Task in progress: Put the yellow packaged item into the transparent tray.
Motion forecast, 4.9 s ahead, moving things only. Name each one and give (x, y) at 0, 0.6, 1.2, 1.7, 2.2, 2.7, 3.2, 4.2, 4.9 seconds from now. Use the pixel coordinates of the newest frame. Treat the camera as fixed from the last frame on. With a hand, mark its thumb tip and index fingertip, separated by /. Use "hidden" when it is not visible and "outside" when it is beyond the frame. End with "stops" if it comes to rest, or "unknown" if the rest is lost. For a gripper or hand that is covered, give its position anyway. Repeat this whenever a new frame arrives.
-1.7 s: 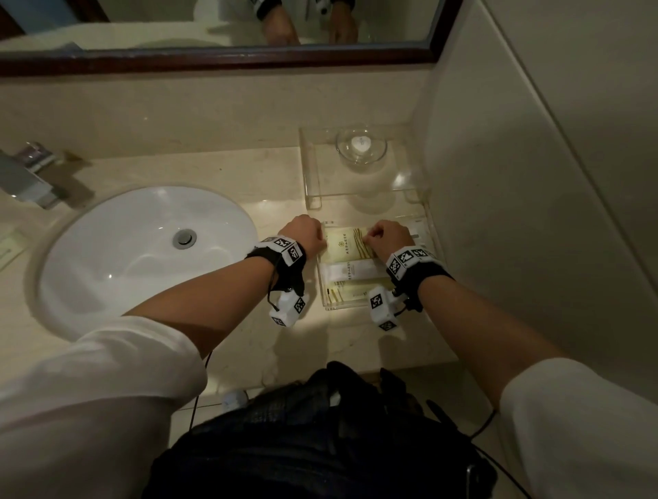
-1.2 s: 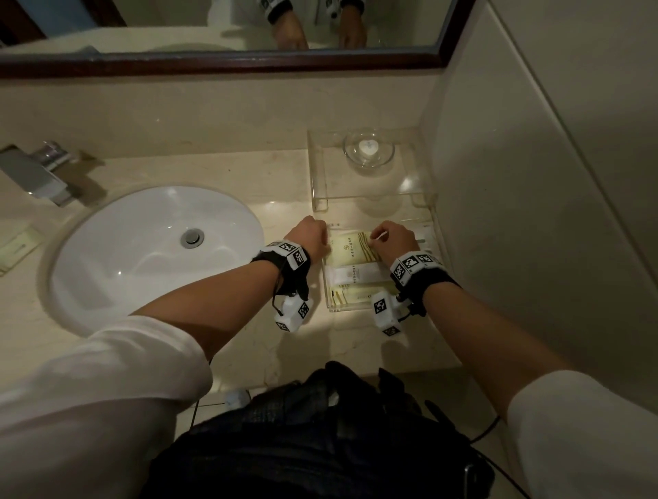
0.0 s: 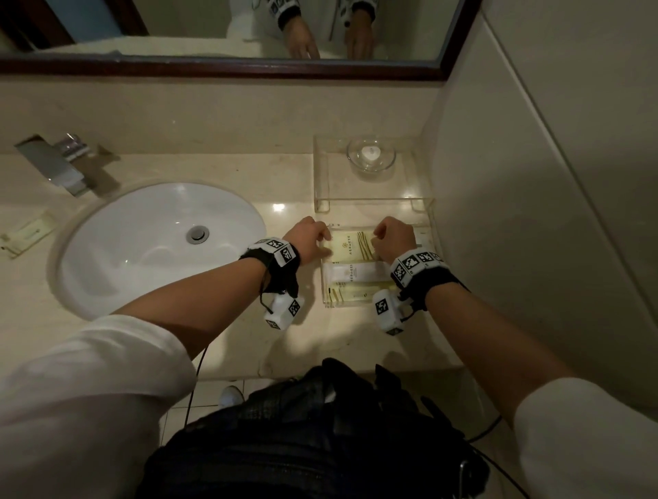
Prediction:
small yellow packet: (28, 235) (28, 235) (28, 235) (28, 235) (28, 235) (28, 233) (26, 228) (93, 212) (305, 238)
left hand: (330, 252)/(327, 240) (279, 223)/(282, 226) (96, 234)/(105, 233) outside outside (13, 245)/outside (7, 244)/outside (70, 210)/(66, 204) (289, 232)/(285, 234)
right hand: (379, 239)/(377, 234) (309, 227)/(309, 228) (132, 234)/(133, 232) (28, 245)/(40, 232) (29, 234)/(51, 215) (38, 229)/(65, 211) (27, 233)/(57, 214) (106, 208)/(105, 214) (325, 233)/(327, 241)

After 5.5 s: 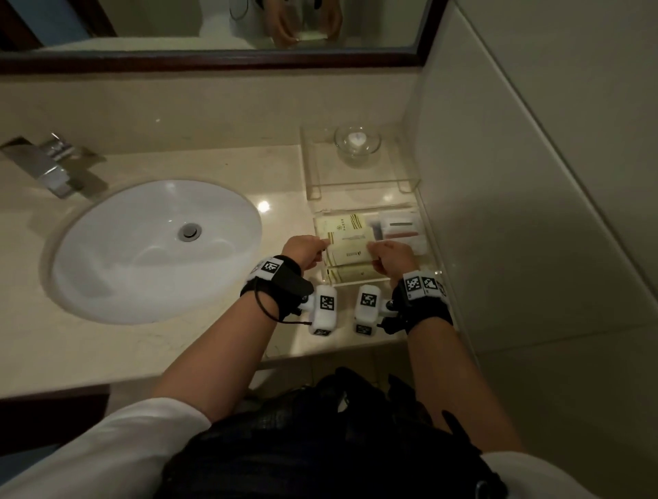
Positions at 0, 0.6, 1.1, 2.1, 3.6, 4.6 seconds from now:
small yellow packet: (349, 252) (366, 242) (390, 223) (394, 225) (388, 219) (386, 220)
left hand: (329, 240)/(328, 247) (344, 235)/(338, 238) (371, 216)/(366, 219) (377, 232)/(376, 219) (368, 216)/(368, 211) (45, 215)/(54, 218)
right hand: (368, 244)/(367, 249) (383, 238)/(381, 245) (409, 220)/(407, 230) (418, 228)/(414, 222) (395, 214)/(393, 207) (115, 229)/(108, 235)

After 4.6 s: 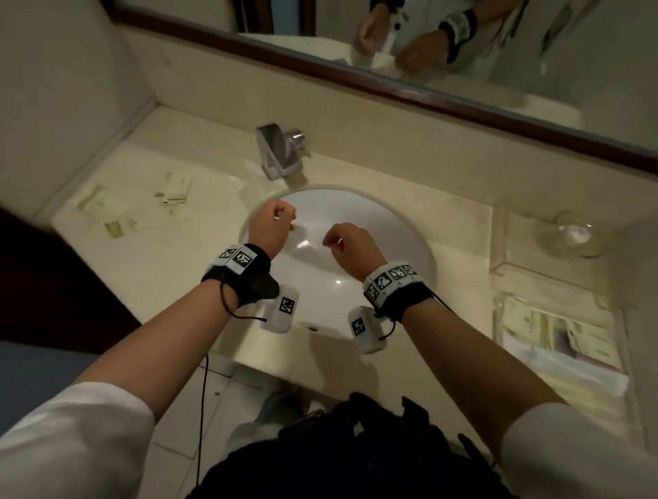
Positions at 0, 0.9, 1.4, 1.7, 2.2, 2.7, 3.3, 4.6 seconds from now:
long yellow packet: (146, 220) (146, 220) (140, 214) (142, 218) (139, 218) (206, 215) (429, 282) (575, 388)
left hand: (288, 209)/(292, 214) (138, 219)/(123, 213) (122, 230)/(103, 222) (113, 227)/(111, 225) (111, 219)/(111, 214) (177, 206)/(176, 203) (395, 263)/(396, 261) (526, 361)/(529, 360)
right hand: (333, 243)/(323, 245) (191, 214)/(200, 200) (175, 219)/(192, 201) (179, 219)/(195, 204) (181, 222)/(189, 216) (251, 221)/(249, 222) (467, 287)/(471, 291) (605, 390)/(603, 389)

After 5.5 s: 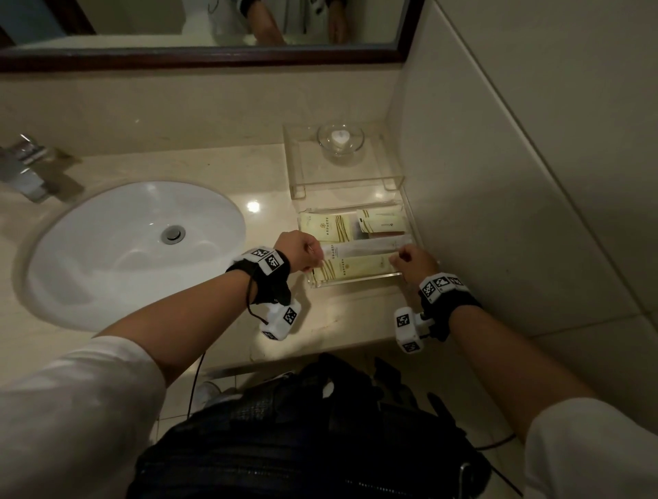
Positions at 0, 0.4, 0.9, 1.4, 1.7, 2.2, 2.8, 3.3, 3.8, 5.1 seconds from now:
long white packet: (362, 247) (362, 247) (362, 247) (364, 246) (365, 246) (350, 248) (378, 243) stops
left hand: (323, 264)/(322, 261) (312, 267)/(315, 262) (314, 264)/(322, 264) (326, 274)/(342, 267) (324, 276)/(341, 265) (313, 258)/(317, 249) (126, 239)/(131, 236) outside outside outside
right hand: (392, 256)/(393, 258) (386, 259)/(388, 257) (390, 266)/(394, 257) (385, 259)/(387, 247) (382, 264)/(386, 255) (373, 241)/(379, 243) (155, 258)/(166, 256) outside outside outside

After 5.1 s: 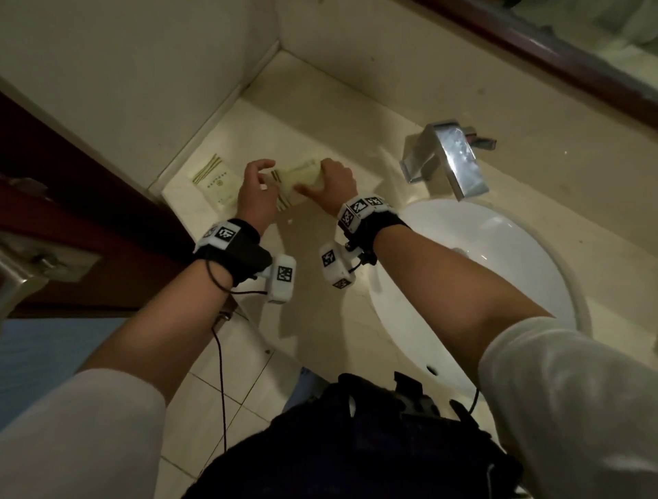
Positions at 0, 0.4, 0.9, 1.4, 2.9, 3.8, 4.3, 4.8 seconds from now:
small yellow packet: (297, 183) (351, 209) (475, 277) (648, 394) outside stops
left hand: (274, 184)/(273, 164) (332, 215)/(337, 196) (458, 277)/(468, 262) (638, 380)/(647, 368) outside outside outside outside
right hand: (294, 184)/(320, 176) (361, 201)/(371, 215) (494, 280)/(490, 289) outside outside outside outside outside

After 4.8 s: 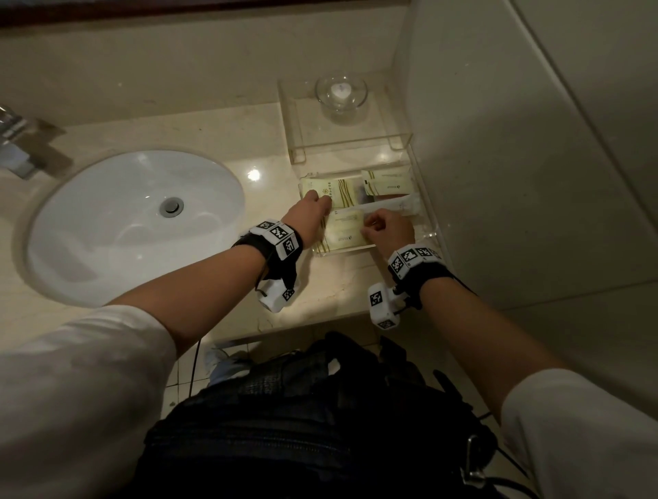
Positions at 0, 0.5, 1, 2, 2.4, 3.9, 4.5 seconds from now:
left hand: (317, 228)/(323, 211) (315, 229)/(321, 223) (312, 220)/(313, 218) (72, 216)/(78, 214) outside outside outside
right hand: (363, 229)/(366, 222) (362, 230)/(366, 221) (355, 223)/(362, 217) (83, 217)/(91, 212) outside outside outside

